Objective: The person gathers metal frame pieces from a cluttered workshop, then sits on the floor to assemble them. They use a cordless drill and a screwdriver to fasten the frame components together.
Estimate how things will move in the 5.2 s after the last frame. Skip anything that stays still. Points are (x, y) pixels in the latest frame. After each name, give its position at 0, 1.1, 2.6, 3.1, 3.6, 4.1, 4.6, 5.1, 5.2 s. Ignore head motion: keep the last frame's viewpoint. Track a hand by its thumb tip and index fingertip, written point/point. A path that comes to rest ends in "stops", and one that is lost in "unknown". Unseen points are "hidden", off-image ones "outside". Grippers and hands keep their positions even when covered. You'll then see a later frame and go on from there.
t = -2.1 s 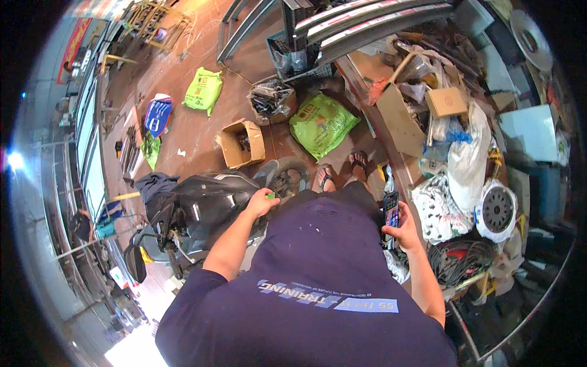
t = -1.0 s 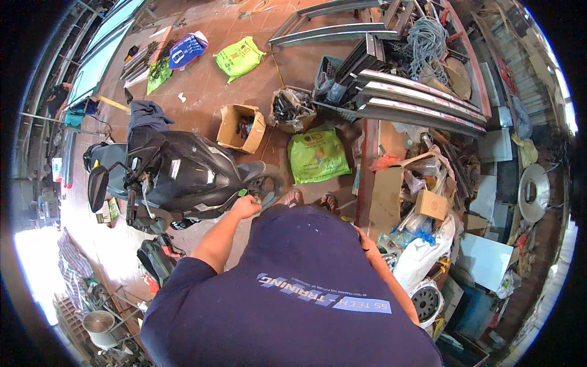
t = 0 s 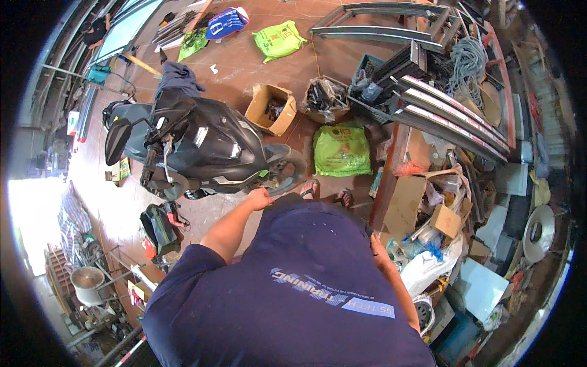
blue plastic bag of hardware: (423, 246) (423, 246) (423, 246) (423, 246) (423, 246) (415, 240) (424, 251) (370, 276) (344, 272)
left hand: (273, 200)/(267, 195) (275, 202)/(271, 201) (293, 162)/(290, 158) (290, 159)/(285, 155) (328, 165)/(327, 157) (325, 170)/(322, 162) (331, 165)/(327, 159) (346, 148)/(344, 141) (355, 142)/(354, 135)
right hand: (360, 253)/(367, 234) (367, 246)/(365, 227) (347, 241)/(353, 242) (376, 248)/(382, 249) (411, 226)/(412, 232) (416, 249)/(423, 247) (426, 269)/(432, 267) (365, 290)/(370, 292) (340, 284)/(344, 287)

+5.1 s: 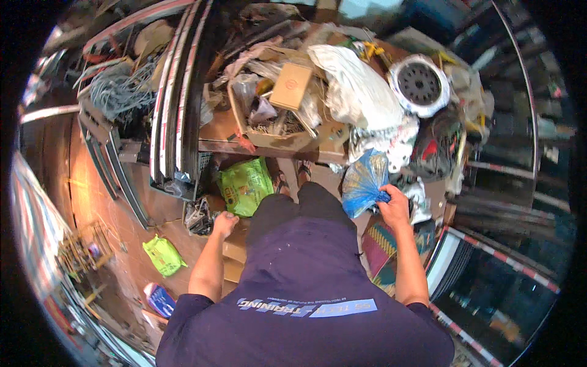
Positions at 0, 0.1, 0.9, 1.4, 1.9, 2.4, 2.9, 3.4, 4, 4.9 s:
blue plastic bag of hardware: (365, 183) (363, 205) (339, 233) (344, 221) (344, 221) hidden hidden hidden hidden hidden
small brown cardboard box with red logo: (291, 86) (291, 86) (291, 86) (291, 86) (295, 81) (344, 136) (342, 150) (221, 145) (223, 119) (223, 119)
clear plastic bag: hidden hidden hidden hidden hidden (300, 70) (300, 70) (300, 70) (300, 70) (341, 91)
left hand: (238, 218)/(233, 217) (230, 209)/(225, 208) (259, 218)/(253, 204) (276, 148)/(261, 133) (305, 103)/(278, 88) (338, 167)/(322, 135) (330, 163)/(327, 153) (226, 154)/(223, 161) (234, 150)/(225, 151) (240, 224)/(233, 224)
right hand: (379, 199)/(382, 191) (374, 217)/(378, 211) (346, 246)/(347, 246) (362, 240)/(362, 239) (346, 235)/(349, 231) (351, 185)/(352, 174) (349, 165)/(352, 151) (332, 215)/(337, 208) (331, 207)/(338, 202) (350, 105)/(348, 108)

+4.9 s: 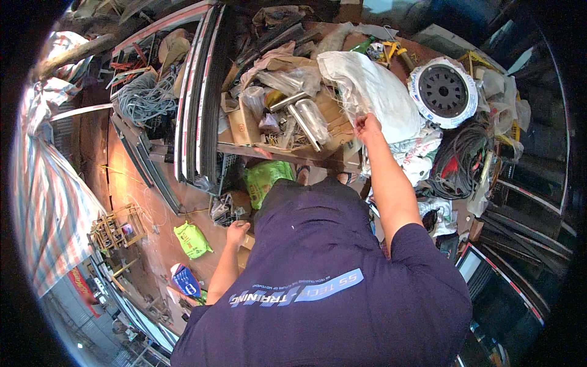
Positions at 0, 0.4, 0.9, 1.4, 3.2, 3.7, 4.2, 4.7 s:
clear plastic bag: (351, 101) (369, 104) (382, 88) hidden hidden hidden hidden hidden
left hand: (250, 225)/(246, 224) (271, 211)/(266, 206) (276, 226)/(271, 223) (256, 203)/(255, 206) (279, 183)/(271, 174) (307, 184)/(301, 173) (284, 202)/(276, 194) (278, 239)/(277, 242)
right hand: (363, 114)/(360, 118) (386, 115)/(389, 120) (406, 96)/(409, 101) (297, 135)/(302, 124) unknown

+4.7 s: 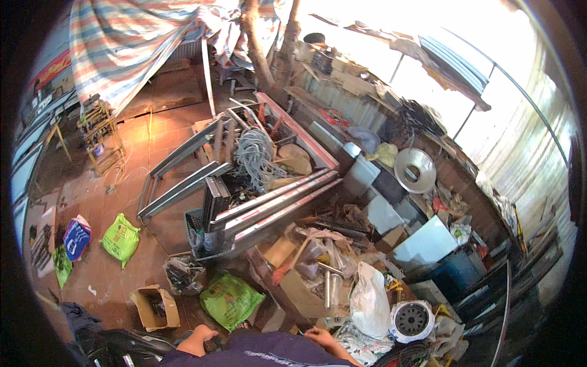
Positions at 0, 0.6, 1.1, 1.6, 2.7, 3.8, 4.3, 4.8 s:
left hand: (219, 334)/(211, 335) (229, 349)/(230, 353) (215, 348)/(212, 351) (225, 357)/(223, 358) outside outside outside outside
right hand: (304, 334)/(303, 333) (312, 332)/(317, 331) (295, 313)/(296, 311) (303, 307)/(304, 309) (305, 302)/(309, 305) (210, 346)/(210, 346) outside outside

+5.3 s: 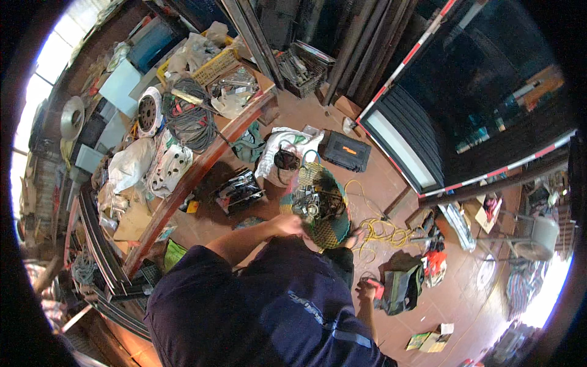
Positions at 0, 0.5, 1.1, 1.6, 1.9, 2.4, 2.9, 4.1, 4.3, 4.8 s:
pair of long metal friction hinges: hidden hidden hidden hidden (289, 68) (288, 75) (292, 71) (357, 26) (358, 20) (335, 37)
left hand: (300, 234)/(300, 229) (267, 218)/(257, 218) (297, 146)/(285, 149) (312, 82)/(306, 85) (303, 70)/(293, 75) (299, 82)/(292, 85) (299, 79)/(300, 80) (364, 34)/(367, 39) (365, 28)/(367, 32) (342, 43)/(344, 48)
right hand: (356, 282)/(356, 281) (385, 213)/(384, 214) (398, 153)/(397, 154) (392, 168)/(389, 170) (361, 123)/(359, 124) (358, 113)/(359, 120) (351, 97)/(351, 103) (369, 52)/(368, 56) (370, 46)/(368, 50) (347, 61)/(346, 65)

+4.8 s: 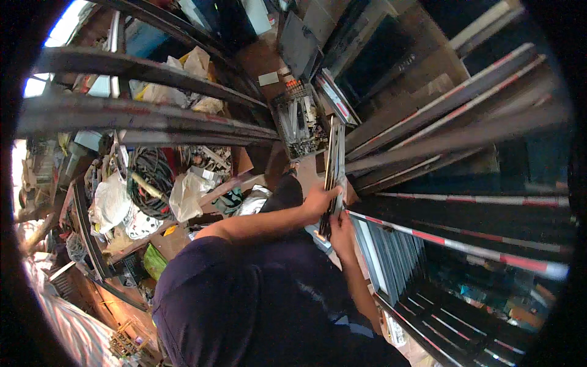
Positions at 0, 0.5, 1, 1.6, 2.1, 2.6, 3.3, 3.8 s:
pair of long metal friction hinges: (333, 176) (283, 147) (288, 157) (295, 144) (297, 143) (303, 149) (298, 147) (298, 161)
small metal fitting: hidden hidden hidden hidden hidden hidden (322, 133) (321, 170)
left hand: (339, 188)/(341, 192) (287, 151)/(290, 155) (300, 168)/(296, 169) (307, 157)/(303, 158) (310, 155)/(306, 155) (314, 161)/(310, 160) (308, 156)/(306, 157) (306, 169)/(304, 169)
right hand: (333, 215)/(331, 215) (317, 164)/(321, 162) (313, 155)/(315, 159) (303, 108)/(307, 109) (297, 106)/(307, 108) (297, 107)/(304, 110) (318, 131)/(318, 132) (315, 169)/(318, 166)

